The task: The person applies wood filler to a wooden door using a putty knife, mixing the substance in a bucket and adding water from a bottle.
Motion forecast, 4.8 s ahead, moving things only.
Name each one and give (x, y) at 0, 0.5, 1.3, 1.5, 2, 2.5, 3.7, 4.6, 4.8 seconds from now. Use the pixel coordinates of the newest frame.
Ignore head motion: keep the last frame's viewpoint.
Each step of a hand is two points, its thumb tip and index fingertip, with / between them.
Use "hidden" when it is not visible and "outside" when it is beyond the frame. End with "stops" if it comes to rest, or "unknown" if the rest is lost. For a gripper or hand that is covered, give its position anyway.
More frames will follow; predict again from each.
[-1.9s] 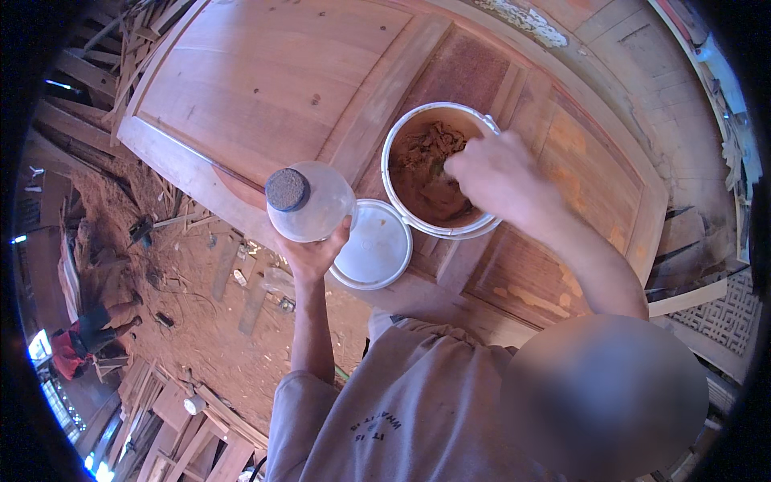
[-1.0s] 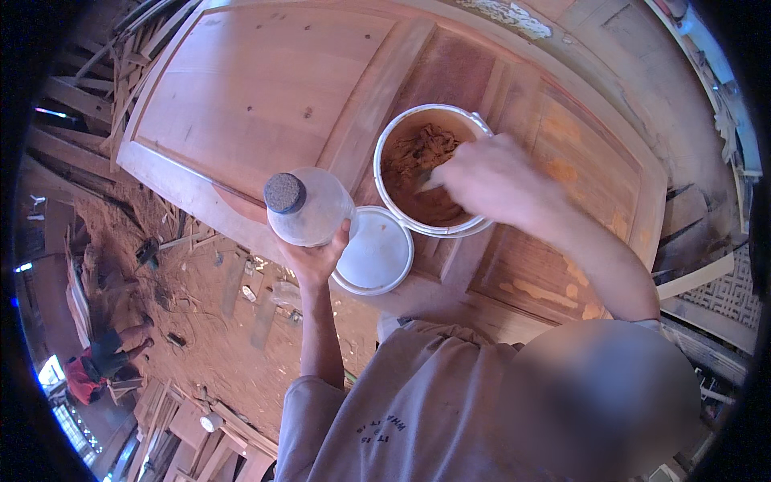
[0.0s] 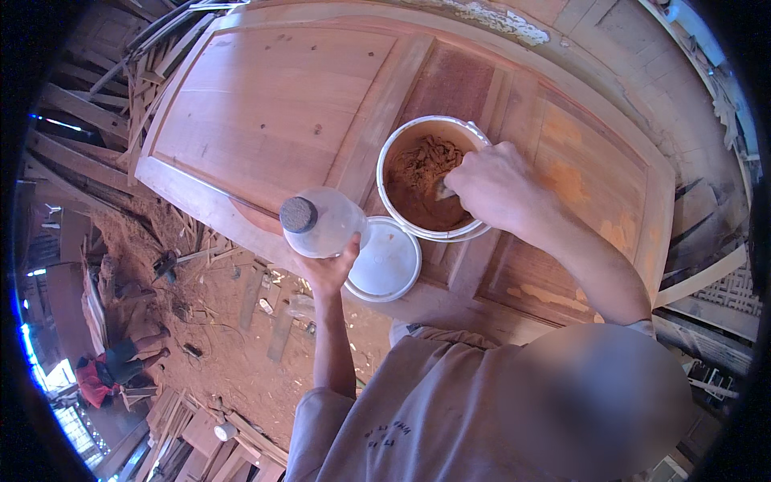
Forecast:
clear plastic water bottle: (320, 222) (325, 217) (511, 335) (579, 386) (657, 419) (669, 379) hidden hidden hidden
putty knife: (446, 190) (463, 208) (488, 194) (488, 194) (488, 194) (488, 194) (488, 194) (455, 207) (445, 179)
left hand: (360, 238)/(296, 211) (359, 233)/(309, 211) (495, 363)/(500, 297) (539, 387)/(577, 345) (532, 368)/(551, 337) (519, 362)/(523, 334) (453, 341)/(443, 316) (350, 208)/(344, 193) (364, 211)/(351, 185)
right hand: (460, 191)/(466, 194) (489, 198)/(479, 199) (557, 392)/(587, 343) (585, 417)/(617, 397) (669, 435)/(662, 443) (683, 385)/(681, 392) (630, 306)/(647, 275) (472, 209)/(468, 210) (467, 195)/(463, 192)

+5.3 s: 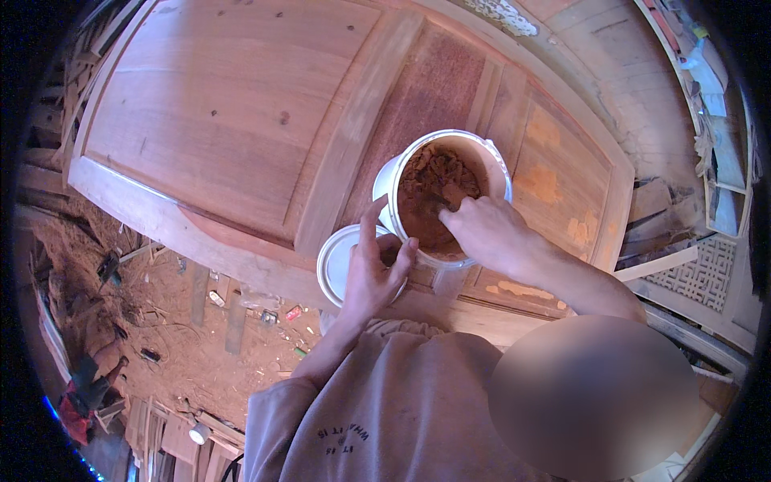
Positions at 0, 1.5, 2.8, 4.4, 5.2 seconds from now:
putty knife: (448, 205) (463, 206) (448, 212) (457, 222) (457, 207)
right hand: (469, 225)/(471, 228) (483, 227)/(477, 217) (476, 227)/(473, 225) (482, 242)/(482, 239) (484, 225)/(474, 217)

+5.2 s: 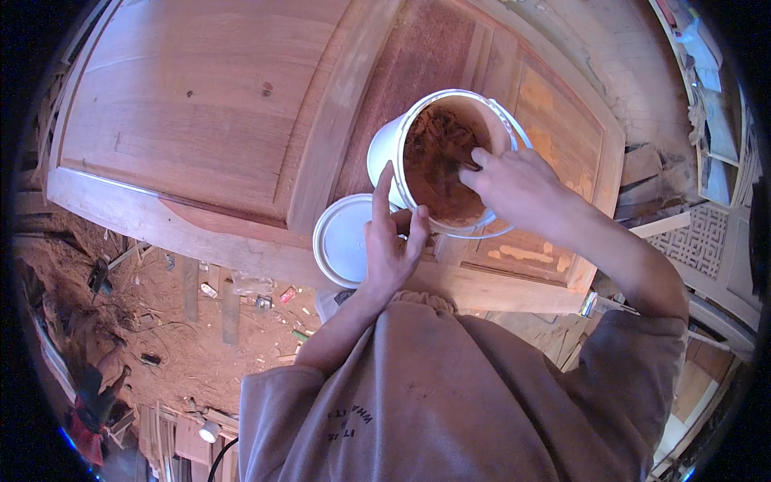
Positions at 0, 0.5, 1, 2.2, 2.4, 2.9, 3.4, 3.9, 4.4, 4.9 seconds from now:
putty knife: (461, 170) (479, 149) (473, 173) (500, 180) (500, 200) (496, 200) (487, 213) (509, 213) (484, 220) (488, 267)
left hand: (424, 210)/(385, 166) (423, 211)/(385, 166) (421, 209)/(385, 165) (414, 205)/(380, 166) (410, 203)/(377, 164) (409, 202)/(382, 162) (316, 211)/(299, 191) (304, 226)/(290, 209) (286, 231)/(278, 215) (283, 243)/(276, 228)
right hand: (492, 187)/(479, 179) (505, 146)/(508, 143) (472, 198)/(463, 178) (571, 191)/(523, 175) (577, 223)/(527, 197) (493, 257)/(505, 218) (509, 238)/(489, 211) (512, 246)/(526, 228) (506, 231)/(490, 215) (500, 284)/(476, 256)

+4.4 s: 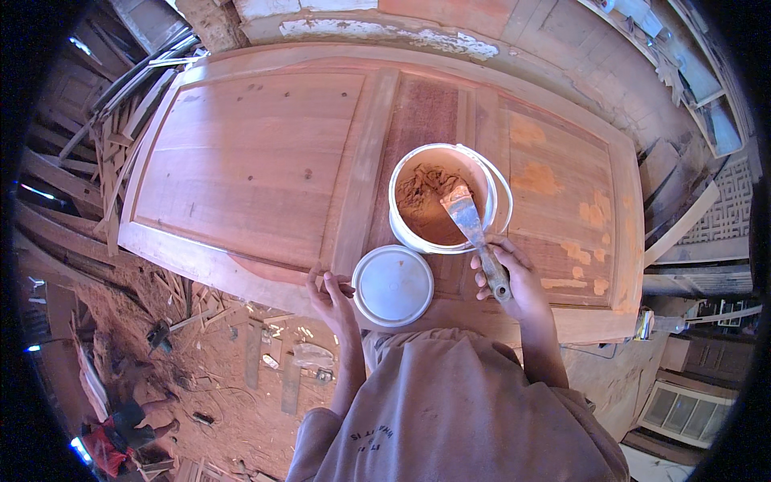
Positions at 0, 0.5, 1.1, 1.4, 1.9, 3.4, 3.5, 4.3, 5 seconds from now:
putty knife: (478, 242) (481, 275) (553, 320) (587, 328) (605, 302) (604, 225) (605, 224) (595, 214) (598, 277)
left hand: (327, 274)/(322, 265) (326, 285)/(321, 276) (374, 292)/(359, 284) (464, 296)/(456, 282) (480, 292)/(470, 276) (478, 295)/(463, 283) stops
right hand: (499, 246)/(484, 238) (495, 287)/(471, 268) (568, 308)/(556, 308) (599, 321)/(590, 319) (613, 298)/(606, 296) (607, 237)/(605, 225) (606, 234)/(605, 223) (601, 224)/(596, 215) (605, 267)/(592, 266)

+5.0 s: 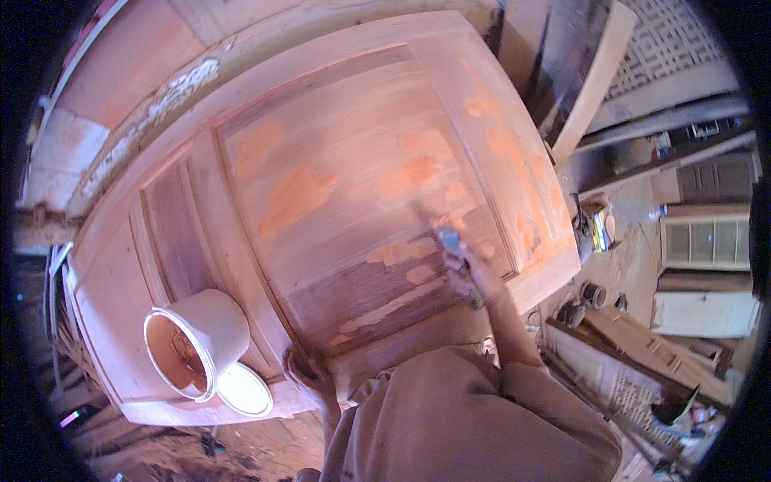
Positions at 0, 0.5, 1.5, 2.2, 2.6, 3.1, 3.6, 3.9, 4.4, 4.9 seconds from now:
putty knife: (457, 259) (449, 295) (212, 343) (203, 335) (198, 330) (199, 348) (189, 353) (211, 372) (208, 376) (229, 362)
left hand: (311, 357)/(291, 352) (306, 349)/(286, 343) (328, 343)/(307, 333) (343, 351)/(317, 337) (332, 345)/(313, 336) (337, 349)/(311, 338) (334, 349)/(308, 340) (332, 348)/(308, 341) (336, 346)/(313, 333) (328, 344)/(306, 337)
right hand: (461, 241)/(444, 245) (459, 268)/(436, 285) (198, 334)/(208, 323) (209, 345)/(216, 337) (195, 337)/(212, 333) (216, 360)/(209, 348) (208, 367)/(198, 353) (204, 364)/(199, 368) (207, 379)/(199, 362) (258, 381)/(247, 364)

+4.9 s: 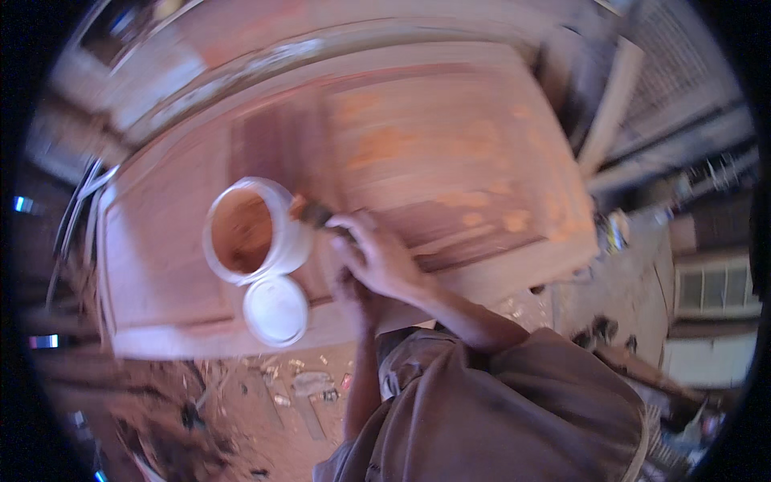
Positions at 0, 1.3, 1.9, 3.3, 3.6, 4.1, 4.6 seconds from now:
putty knife: (320, 217) (619, 276) (600, 237) (557, 139) (543, 133) (565, 154) (556, 146)
left hand: (375, 283)/(358, 271) (463, 278)/(453, 259) (463, 272)/(450, 259) (487, 261)/(469, 262) stops
right hand: (340, 243)/(337, 222) (634, 273)/(625, 264) (610, 219)/(596, 215) (566, 142)/(557, 133) (549, 136)/(542, 133) (571, 159)/(562, 150) (566, 147)/(557, 142)

